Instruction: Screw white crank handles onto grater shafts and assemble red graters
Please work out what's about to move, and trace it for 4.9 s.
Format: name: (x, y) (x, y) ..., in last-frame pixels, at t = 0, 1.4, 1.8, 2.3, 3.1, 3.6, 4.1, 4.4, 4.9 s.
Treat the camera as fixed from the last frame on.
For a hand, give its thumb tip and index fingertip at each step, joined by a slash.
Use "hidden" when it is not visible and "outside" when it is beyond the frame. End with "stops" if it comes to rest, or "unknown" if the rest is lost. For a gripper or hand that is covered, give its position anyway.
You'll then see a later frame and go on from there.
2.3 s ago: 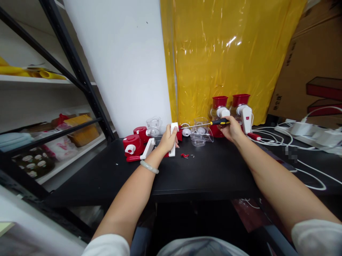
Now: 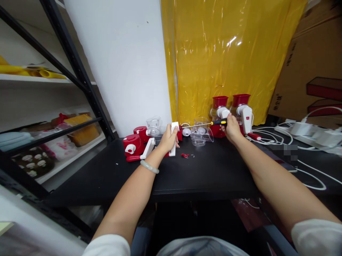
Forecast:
right hand: (226, 112)/(227, 118) (223, 116)/(227, 118) (222, 118)/(226, 118) (223, 113)/(221, 118) (222, 115)/(222, 117) (219, 117)/(220, 119) (219, 116)/(221, 120) (222, 113)/(222, 120) (220, 118)/(222, 119)

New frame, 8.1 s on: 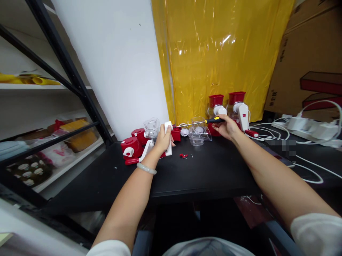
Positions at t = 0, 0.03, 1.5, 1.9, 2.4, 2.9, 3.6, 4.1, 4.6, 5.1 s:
right hand: (217, 116)/(220, 116) (217, 116)/(219, 116) (216, 113)/(218, 118) (217, 115)/(220, 115) (217, 111)/(220, 117) (221, 110)/(222, 116) (222, 109)/(221, 117) (223, 110)/(221, 117) (219, 114)/(220, 117) (219, 114)/(221, 117)

